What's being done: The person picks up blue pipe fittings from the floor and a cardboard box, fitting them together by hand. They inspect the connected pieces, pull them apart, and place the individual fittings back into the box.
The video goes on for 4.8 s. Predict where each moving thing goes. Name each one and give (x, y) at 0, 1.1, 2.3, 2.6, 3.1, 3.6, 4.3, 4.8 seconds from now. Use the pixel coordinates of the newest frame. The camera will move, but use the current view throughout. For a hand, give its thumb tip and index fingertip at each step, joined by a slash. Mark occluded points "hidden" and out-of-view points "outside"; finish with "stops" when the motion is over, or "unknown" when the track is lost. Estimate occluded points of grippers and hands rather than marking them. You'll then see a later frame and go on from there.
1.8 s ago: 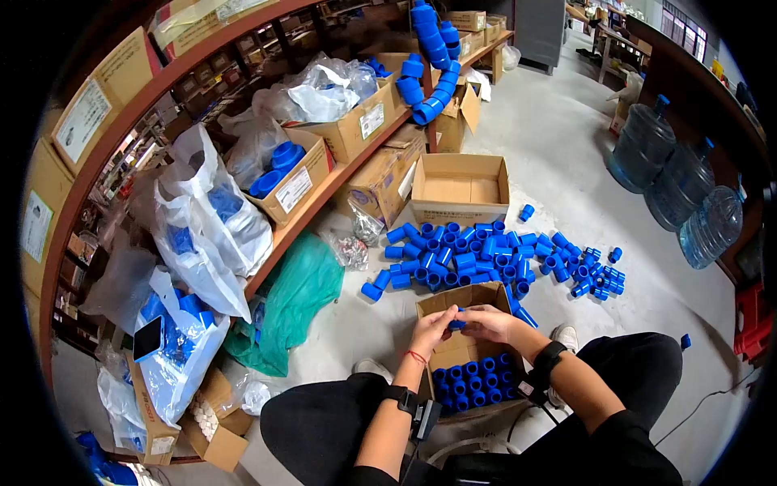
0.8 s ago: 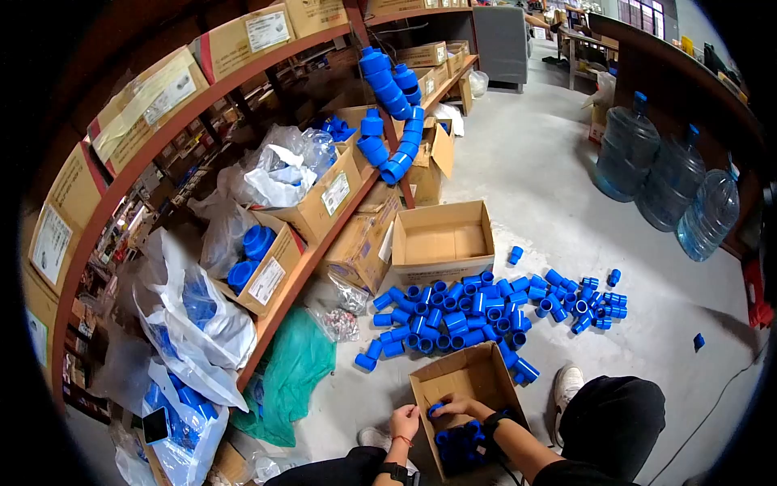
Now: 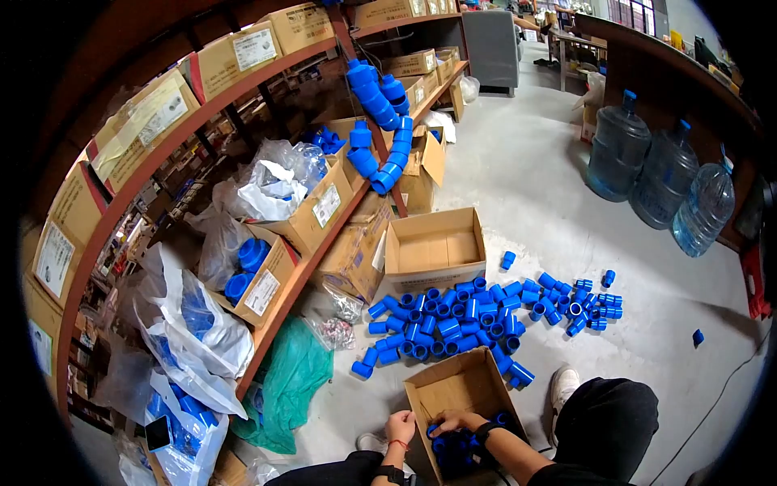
blue reducer pipe fitting: (698, 338) (698, 338) (698, 338) (698, 338) (698, 338) (697, 334) (660, 305) (663, 278)
left hand: (413, 414)/(411, 414) (413, 414)/(411, 414) (398, 405)/(397, 411) (409, 402)/(405, 408) (476, 388)/(470, 395) (481, 384)/(475, 392) (424, 424)/(418, 431) (463, 373)/(454, 367)
right hand: (431, 436)/(435, 429) (426, 428)/(429, 425) (697, 256)/(696, 252) (684, 392)/(688, 392) (689, 373)/(696, 365) (696, 343)/(697, 340) (662, 317)/(661, 311) (686, 291)/(676, 287)

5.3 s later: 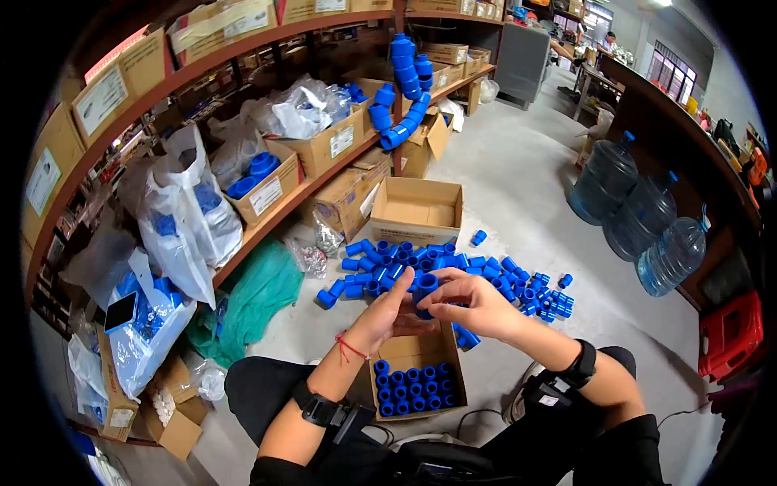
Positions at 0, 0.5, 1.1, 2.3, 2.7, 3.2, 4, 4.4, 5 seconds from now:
blue reducer pipe fitting: (425, 294) (392, 299) (417, 300) (448, 292) (439, 287) (453, 306) (457, 310) (459, 304) (470, 305)
blue reducer pipe fitting: (527, 310) (527, 310) (527, 310) (526, 310) (486, 253) (474, 321) (475, 305) (478, 301) (489, 299)
left hand: (407, 271)/(428, 306) (385, 290)/(393, 295) (407, 293)/(415, 303) (444, 292)/(447, 294) (428, 276)/(441, 285) (446, 304)/(453, 298) (437, 305)/(447, 308) (446, 302)/(446, 299) (456, 302)/(454, 293)
right hand: (432, 314)/(425, 310) (436, 286)/(434, 281) (509, 342)/(510, 334) (519, 312)/(533, 312) (478, 266)/(481, 246) (490, 334)/(473, 296) (498, 295)/(486, 294) (494, 304)/(489, 292) (510, 306)/(501, 283)

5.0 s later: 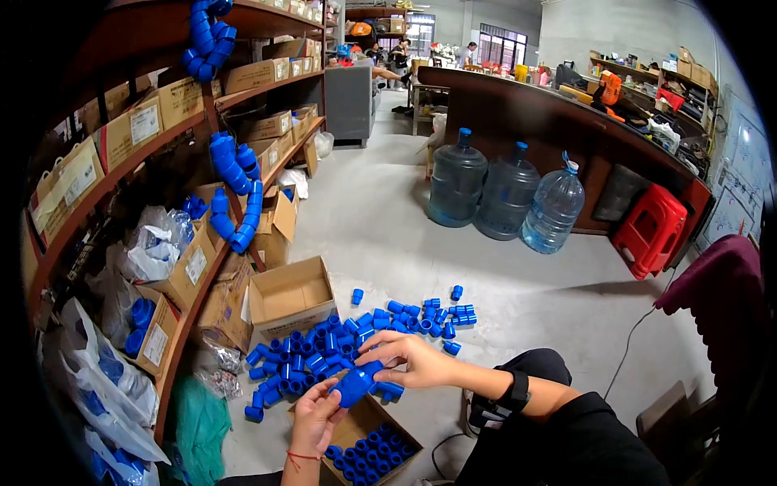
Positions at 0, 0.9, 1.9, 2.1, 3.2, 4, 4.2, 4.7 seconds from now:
blue reducer pipe fitting: (347, 391) (337, 378) (340, 382) (345, 392) (353, 363) (339, 369) (337, 370) (329, 371)
blue reducer pipe fitting: (364, 377) (359, 367) (369, 374) (380, 383) (370, 380) (356, 398) (352, 397) (341, 397)
left hand: (337, 392)/(335, 382) (348, 394)/(330, 369) (350, 401)/(329, 376) (355, 411)/(334, 385) (311, 381)/(299, 363) (372, 423)/(323, 359) (371, 415)/(324, 362) (352, 413)/(316, 359)
right hand: (380, 378)/(361, 364) (391, 365)/(376, 351) (398, 378)/(382, 362) (408, 399)/(373, 356) (372, 406)/(348, 357) (381, 432)/(339, 357) (378, 426)/(337, 355) (359, 414)/(333, 355)

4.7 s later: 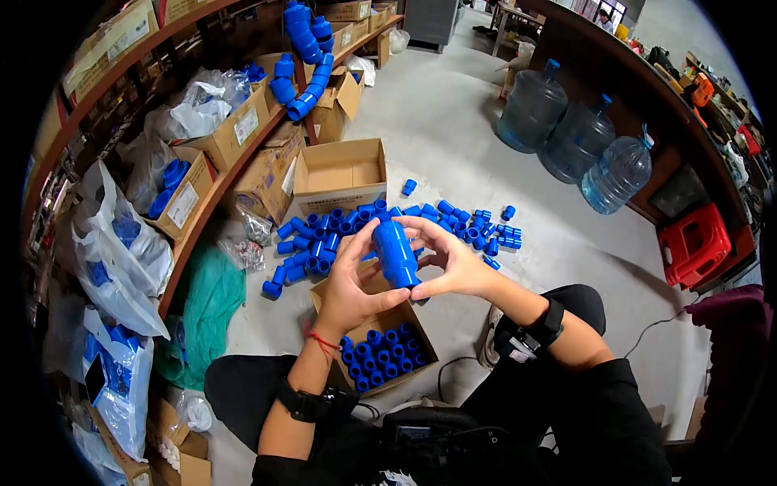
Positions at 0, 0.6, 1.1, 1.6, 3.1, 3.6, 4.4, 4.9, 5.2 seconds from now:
blue reducer pipe fitting: (390, 238) (357, 296) (355, 321) (356, 335) stops
blue reducer pipe fitting: (401, 269) (359, 302) hidden hidden hidden hidden hidden hidden hidden
blue reducer pipe fitting: hidden hidden hidden (471, 234) (471, 234) (471, 234) (471, 234) (466, 234) (457, 219)
left hand: (408, 292)/(377, 222) (353, 295)/(355, 303) (325, 329)/(320, 332) (326, 330)/(323, 331) (325, 329)/(321, 330) (325, 332)/(319, 332) (319, 335)/(318, 337) (320, 337)/(318, 337) (324, 295)/(312, 289)
right hand: (413, 297)/(399, 221) (361, 292)/(358, 297) (353, 320)/(362, 313) (353, 340)/(354, 330) (380, 344)/(375, 336) (380, 279)/(385, 284) (465, 247)/(463, 226) (463, 245)/(466, 232) (453, 214)/(449, 215)

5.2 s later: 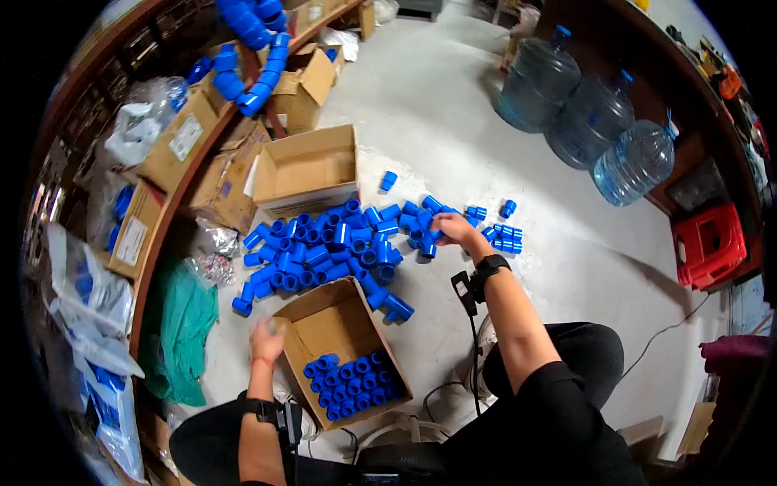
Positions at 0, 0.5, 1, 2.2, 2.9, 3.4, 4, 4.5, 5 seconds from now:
blue reducer pipe fitting: (439, 228) (325, 385) (317, 354) (314, 365) (325, 369) (337, 343) (315, 375) (326, 360) (327, 367)
blue reducer pipe fitting: (436, 237) (345, 431) (346, 406) outside (373, 412) (368, 385) (354, 397) (339, 378) (376, 380)
left hand: (283, 326)/(271, 318) (284, 452)/(313, 346) (291, 397)/(319, 337) (291, 419)/(311, 318) (313, 424)/(319, 345) (330, 382)/(327, 339) (303, 415)/(332, 353) (301, 350)/(329, 343) (292, 357)/(328, 353)
right hand: (433, 224)/(429, 224) (350, 385)/(331, 384) (364, 443)/(330, 365) outside/(331, 425) (426, 442)/(361, 350) (389, 396)/(356, 340) (373, 412)/(331, 343) (338, 406)/(321, 343) (402, 418)/(321, 336)

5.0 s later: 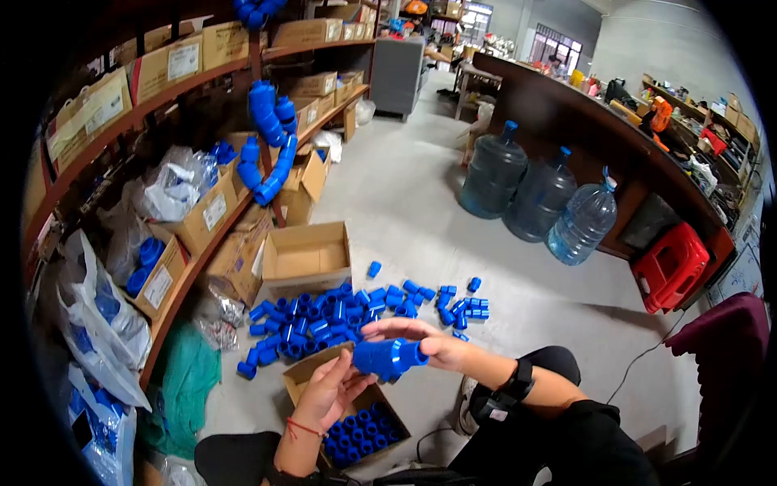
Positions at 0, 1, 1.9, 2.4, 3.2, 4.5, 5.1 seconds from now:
blue reducer pipe fitting: (368, 357) (357, 345) (359, 352) (380, 379) (360, 350) (333, 361) (336, 401)
blue reducer pipe fitting: (402, 356) (385, 329) (392, 339) (419, 385) (380, 361) (335, 367) (338, 404)
left hand: (344, 353)/(364, 356) (358, 364)/(341, 337) (360, 376)/(341, 339) (369, 398)/(370, 360) (389, 383)/(357, 344) (326, 363)/(333, 361) (337, 387)/(340, 395)
right hand: (426, 346)/(368, 332) (406, 324)/(397, 307) (415, 341)/(407, 323) (457, 408)/(373, 359) (385, 372)/(366, 349) (339, 358)/(334, 358) (338, 397)/(342, 403)

